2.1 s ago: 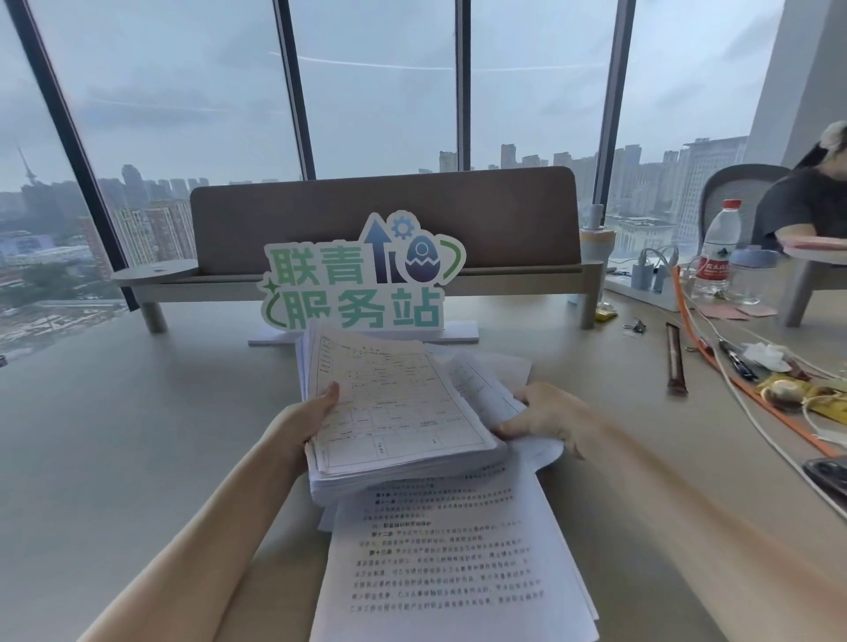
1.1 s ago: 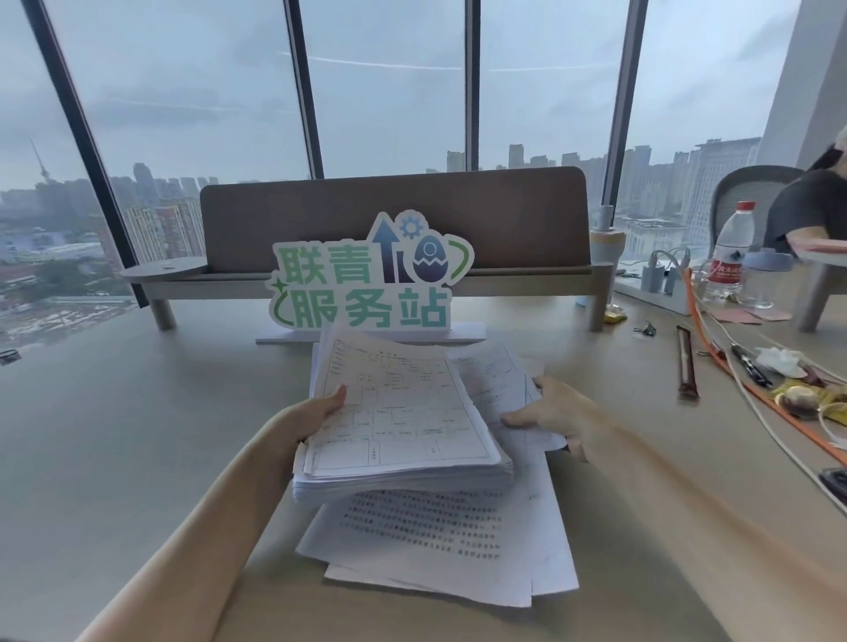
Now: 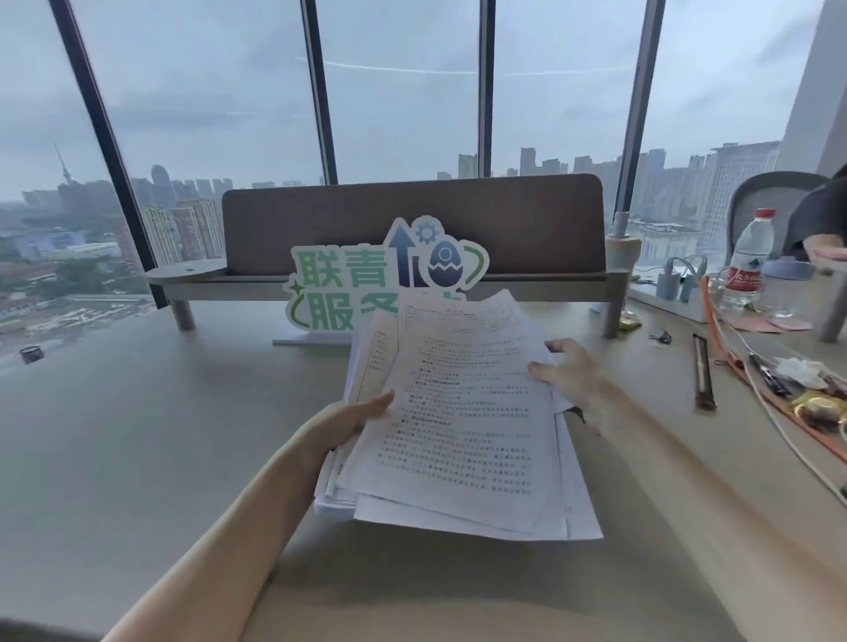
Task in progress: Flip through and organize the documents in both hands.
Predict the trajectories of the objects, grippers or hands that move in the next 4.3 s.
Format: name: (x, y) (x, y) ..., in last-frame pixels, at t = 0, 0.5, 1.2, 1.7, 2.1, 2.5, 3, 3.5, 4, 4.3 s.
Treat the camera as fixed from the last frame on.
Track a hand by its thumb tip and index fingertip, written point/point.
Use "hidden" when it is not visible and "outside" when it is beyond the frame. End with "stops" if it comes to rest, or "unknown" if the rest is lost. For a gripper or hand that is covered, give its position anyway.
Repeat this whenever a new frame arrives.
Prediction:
thick stack of white documents: (430, 421) (441, 411) (449, 416) (453, 409) (456, 385) (458, 326) (454, 339) (453, 344) (456, 342) (460, 340)
loose sheets with dense printed text: (463, 417) (451, 402) (458, 413) (457, 402) (456, 379) (460, 319) (456, 339) (456, 340) (458, 342) (464, 340)
left hand: (398, 402)/(397, 411) (384, 398)/(386, 407) (404, 396)/(398, 409) (410, 384)/(411, 396) (407, 382)/(415, 374) (401, 350)/(411, 333) (391, 342)/(412, 327) (400, 351)/(412, 338) (386, 355)/(405, 338) (407, 340)/(415, 350)
right hand: (525, 368)/(536, 356) (538, 369)/(524, 385) (506, 391)/(503, 394) (506, 383)/(499, 385) (503, 360)/(517, 327) (519, 336)/(550, 282) (520, 237)/(576, 144) (517, 238)/(500, 198) (507, 239)/(540, 172) (526, 196)/(525, 196)

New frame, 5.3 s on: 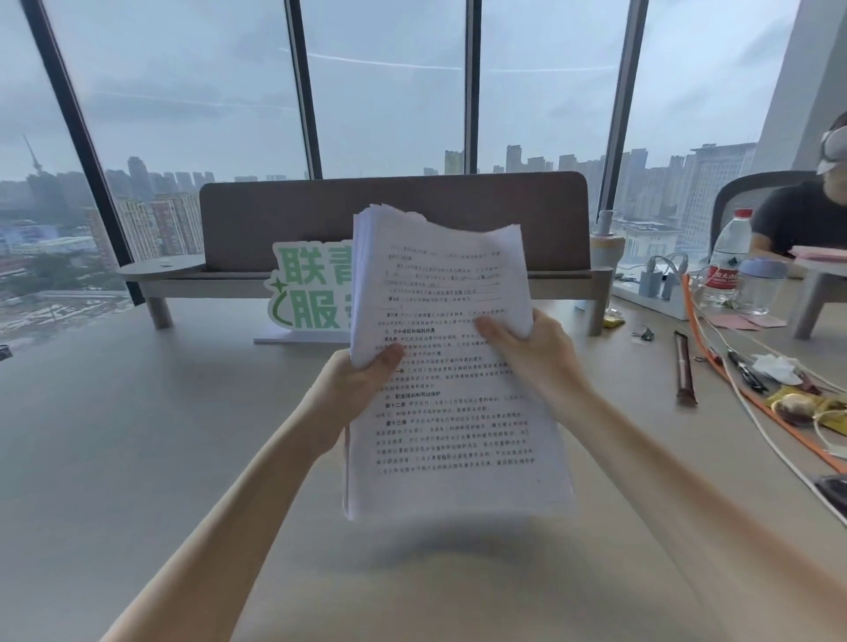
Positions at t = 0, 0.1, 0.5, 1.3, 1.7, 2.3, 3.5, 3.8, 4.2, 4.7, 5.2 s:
thick stack of white documents: (447, 364) (440, 384) (400, 411) (425, 422) (421, 418) (409, 424) (449, 331) (445, 324) (445, 328) (447, 334) (448, 335)
loose sheets with dense printed text: (450, 364) (441, 384) (403, 407) (426, 418) (422, 414) hidden hidden hidden hidden hidden hidden
loose sheets with printed form: hidden hidden (495, 404) (528, 414) (531, 387) (465, 359) (451, 327) (447, 320) (448, 328) (450, 334) (449, 335)
left hand: (402, 345)/(410, 356) (394, 361)/(400, 376) (366, 393)/(358, 411) (385, 397)/(389, 416) (379, 394)/(385, 411) (369, 361)/(383, 386) (398, 342)/(395, 318) (400, 342)/(404, 327) (392, 342)/(405, 325) (404, 359)/(406, 348) (410, 351)/(412, 345)
right hand: (479, 315)/(492, 318) (479, 327)/(484, 351) (493, 416)/(522, 387) (519, 405)/(549, 378) (520, 369)/(526, 366) (510, 320)/(513, 317) (505, 342)/(509, 303) (494, 333)/(526, 279) (507, 227)/(538, 132) (494, 236)/(506, 194) (475, 298)/(497, 285)

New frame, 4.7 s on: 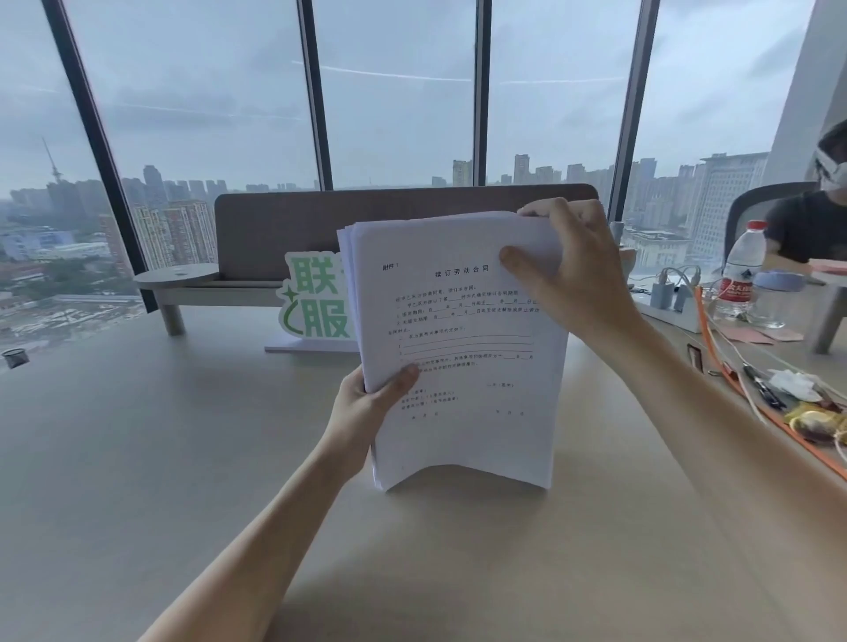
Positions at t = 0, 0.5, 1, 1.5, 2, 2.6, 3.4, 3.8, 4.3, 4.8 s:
thick stack of white documents: (459, 347) (460, 348) (460, 345) (445, 346) (454, 369) (479, 350) (433, 350) (447, 360) (441, 356) (448, 361)
loose sheets with printed form: (462, 347) (461, 348) (462, 345) (445, 346) (454, 366) (479, 347) (433, 350) (447, 360) (441, 356) (448, 361)
left hand: (416, 372)/(418, 360) (422, 363)/(423, 357) (423, 363)/(424, 356) (413, 363)/(418, 362) (407, 355)/(418, 361) (438, 362)/(445, 371) (377, 359)/(375, 356) (385, 367)/(380, 358) (390, 372)/(382, 370) (394, 374)/(392, 370)
right hand: (507, 250)/(520, 209) (487, 311)/(509, 298) (496, 336)/(492, 331) (478, 353)/(478, 365) (493, 342)/(485, 356) (527, 347)/(521, 353) (540, 351)/(549, 331) (530, 328)/(534, 327) (513, 363)/(516, 352) (507, 392)/(511, 371)

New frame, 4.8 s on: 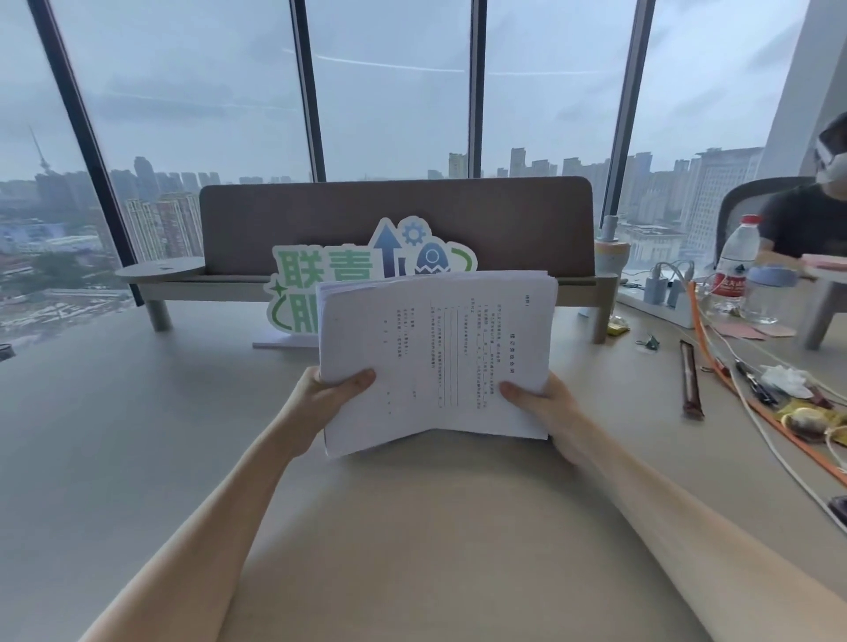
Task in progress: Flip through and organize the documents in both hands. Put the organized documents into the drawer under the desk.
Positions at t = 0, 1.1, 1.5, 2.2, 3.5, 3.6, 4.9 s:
thick stack of white documents: (437, 357) (478, 329) (467, 350) (454, 335) (448, 341) (439, 339) (285, 333)
loose sheets with printed form: (437, 357) (478, 329) (467, 350) (454, 335) (448, 341) (439, 339) (285, 330)
left hand: (381, 372)/(379, 367) (375, 296)/(407, 301) (409, 305)/(423, 316) (422, 362)/(420, 351) (401, 338)/(412, 349) (379, 318)/(403, 329) (217, 347)/(206, 346)
right hand: (497, 389)/(501, 367) (548, 327)/(553, 317) (535, 307)/(531, 295) (500, 325)/(500, 309) (487, 316)/(482, 331) (480, 316)/(475, 331) (377, 295)/(379, 297)

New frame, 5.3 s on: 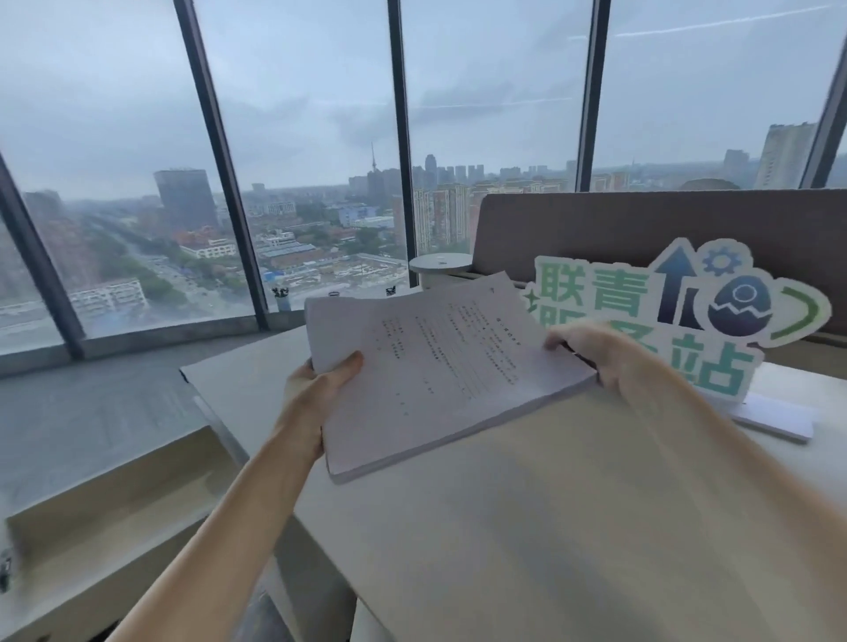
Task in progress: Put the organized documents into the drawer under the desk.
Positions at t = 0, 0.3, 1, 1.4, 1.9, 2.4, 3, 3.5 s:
thick stack of white documents: (437, 371) (345, 385) (165, 421) (114, 454) (110, 498) (138, 517) (152, 525) (150, 527)
loose sheets with printed form: (437, 368) (345, 383) (164, 419) (114, 452) (110, 498) (138, 517) (152, 525) (150, 527)
left hand: (363, 358)/(357, 352) (266, 373)/(259, 371) (45, 426)/(68, 431) outside/(1, 483) outside/(15, 524) (37, 548)/(32, 520) (75, 541)/(15, 558) (83, 536)/(22, 555)
right hand: (534, 348)/(542, 348) (431, 350)/(425, 356) (259, 380)/(250, 373) (194, 405)/(188, 411) (178, 446)/(180, 450) (199, 475)/(201, 477) (196, 471)/(216, 469) (195, 475)/(213, 475)

